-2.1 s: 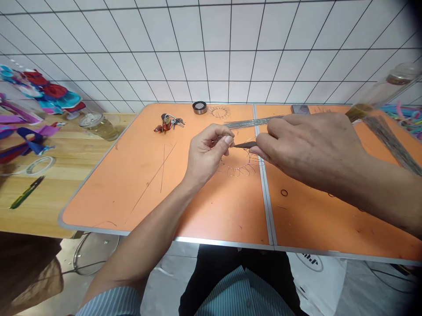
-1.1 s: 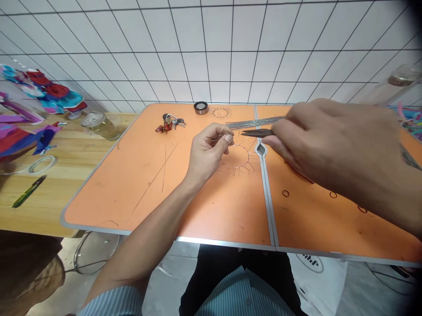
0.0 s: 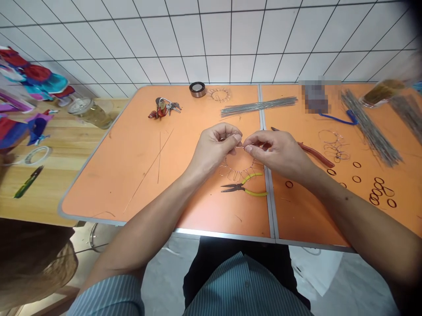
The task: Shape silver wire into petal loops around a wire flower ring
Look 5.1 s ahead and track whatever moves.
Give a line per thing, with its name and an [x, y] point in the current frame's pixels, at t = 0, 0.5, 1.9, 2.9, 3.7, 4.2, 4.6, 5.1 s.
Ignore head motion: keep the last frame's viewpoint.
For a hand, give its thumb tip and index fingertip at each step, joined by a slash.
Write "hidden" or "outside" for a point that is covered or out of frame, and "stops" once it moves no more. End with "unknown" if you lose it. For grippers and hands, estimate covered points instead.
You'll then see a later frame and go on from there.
silver wire flower ring with petal loops: [239, 162] [240, 163] [240, 164] [242, 157] [245, 152] [242, 152] [243, 154] [244, 158]
left hand: [243, 137]/[240, 140] [245, 140]/[242, 140] [252, 137]/[242, 137] [249, 137]/[242, 137] [248, 140]/[244, 139] [250, 140]/[242, 139] [249, 136]/[242, 137] [249, 129]/[240, 137]
right hand: [247, 148]/[244, 153] [248, 150]/[246, 153] [249, 152]/[245, 153] [252, 146]/[249, 148] [259, 142]/[253, 150] [256, 144]/[252, 150] [252, 148]/[249, 150] [245, 149]/[249, 150]

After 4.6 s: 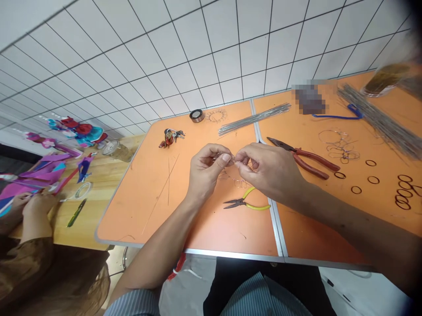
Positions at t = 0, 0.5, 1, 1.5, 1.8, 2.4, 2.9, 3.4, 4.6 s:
silver wire flower ring with petal loops: [233, 171] [233, 175] [231, 178] [232, 178] [234, 174] [223, 166] [223, 166] [222, 168] [223, 171]
yellow-handled needle-nose pliers: [246, 202] [246, 202] [246, 202] [246, 202] [246, 202] [246, 201] [248, 206] [257, 169] [242, 154]
left hand: [233, 155]/[229, 155] [230, 150]/[227, 156] [230, 149]/[225, 156] [230, 151]/[226, 156] [234, 152]/[229, 156] [217, 144]/[216, 150] [216, 144]/[215, 149] [219, 146]/[218, 152] [224, 150]/[220, 156]
right hand: [242, 163]/[240, 165] [234, 166]/[238, 167] [234, 167]/[236, 168] [234, 167]/[236, 167] [234, 163]/[237, 165] [257, 205]/[253, 189] [260, 208]/[257, 211] [258, 173]/[258, 173] [241, 158]/[267, 155]

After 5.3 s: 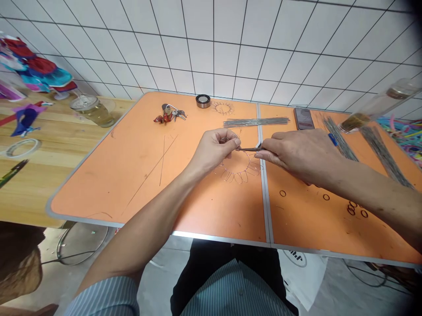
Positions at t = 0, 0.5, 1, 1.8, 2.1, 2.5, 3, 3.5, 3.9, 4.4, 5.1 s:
silver wire flower ring with petal loops: [237, 162] [237, 163] [238, 164] [240, 164] [241, 164] [241, 164] [241, 164] [241, 165] [241, 166] [235, 151] [243, 166]
yellow-handled needle-nose pliers: [259, 150] [259, 150] [259, 150] [269, 145] [269, 144] [266, 145] [264, 147] [263, 148] [262, 150] [293, 139] [258, 182]
left hand: [244, 142]/[237, 146] [245, 143]/[237, 147] [247, 145]/[238, 147] [246, 137]/[235, 142] [244, 137]/[234, 143] [246, 137]/[236, 143] [249, 140]/[240, 144] [251, 141]/[241, 146] [251, 142]/[240, 147] [236, 129]/[228, 135] [252, 149]/[241, 149]
right hand: [257, 154]/[272, 156] [257, 153]/[270, 155] [259, 152]/[270, 155] [268, 143]/[268, 151] [270, 142]/[267, 152] [267, 141]/[268, 150] [263, 144]/[281, 153] [262, 145]/[286, 155] [264, 148]/[291, 157] [287, 138]/[292, 151] [251, 155]/[249, 151]

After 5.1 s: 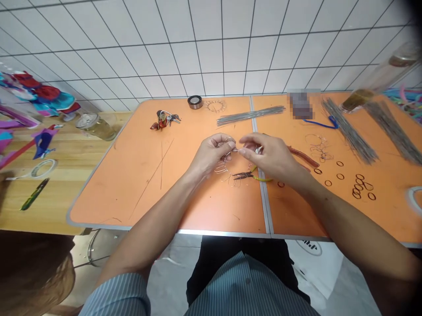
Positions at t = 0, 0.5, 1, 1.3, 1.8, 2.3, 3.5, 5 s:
silver wire flower ring with petal loops: [236, 161] [242, 161] [241, 163] [242, 167] [243, 163] stops
left hand: [241, 143]/[232, 144] [248, 150]/[240, 152] [247, 153]/[240, 156] [248, 156]/[242, 158] [243, 151]/[239, 152] [245, 158]/[242, 156] [242, 152]/[238, 154] [244, 153]/[241, 156]
right hand: [242, 149]/[241, 145] [252, 149]/[253, 153] [248, 153]/[249, 158] [248, 155]/[248, 159] [246, 151]/[250, 152] [248, 151]/[249, 156] [249, 150]/[248, 155] [249, 154]/[250, 155]

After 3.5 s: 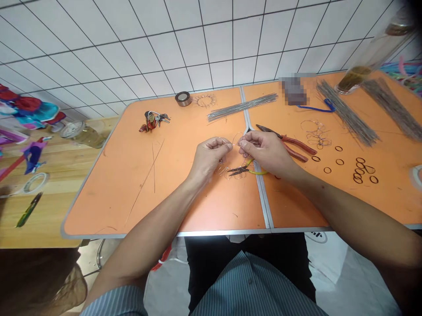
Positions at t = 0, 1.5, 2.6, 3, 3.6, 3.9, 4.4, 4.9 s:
silver wire flower ring with petal loops: [234, 156] [236, 157] [235, 157] [236, 157] [236, 158] [237, 159] [237, 164] [237, 165]
left hand: [234, 145]/[230, 148] [236, 146]/[233, 150] [236, 145]/[232, 150] [236, 145]/[232, 150] [236, 146]/[233, 150] [237, 147]/[235, 151] [236, 147]/[235, 153] [237, 149]/[236, 154]
right hand: [241, 143]/[241, 149] [241, 147]/[243, 148] [239, 149]/[242, 150] [239, 149]/[242, 149] [239, 147]/[241, 149] [240, 148]/[243, 151] [239, 152]/[243, 155] [238, 152]/[242, 156]

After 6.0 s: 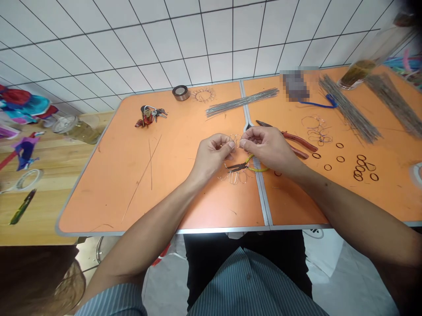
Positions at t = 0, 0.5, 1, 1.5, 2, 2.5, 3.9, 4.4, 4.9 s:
silver wire flower ring with petal loops: [237, 160] [236, 161] [236, 161] [236, 162] [236, 162] [236, 159] [230, 140] [237, 134] [229, 133]
left hand: [237, 143]/[232, 148] [239, 145]/[234, 150] [238, 144]/[233, 148] [236, 144]/[234, 148] [239, 149]/[237, 153] [238, 147]/[235, 153] [227, 131]/[224, 132] [231, 134]/[229, 131] [223, 130]/[220, 127]
right hand: [241, 144]/[243, 145] [243, 145]/[243, 147] [242, 144]/[242, 146] [241, 144]/[242, 146] [242, 143]/[242, 146] [244, 138]/[244, 142] [240, 142]/[236, 132] [244, 139]/[244, 131] [240, 136]/[247, 138]

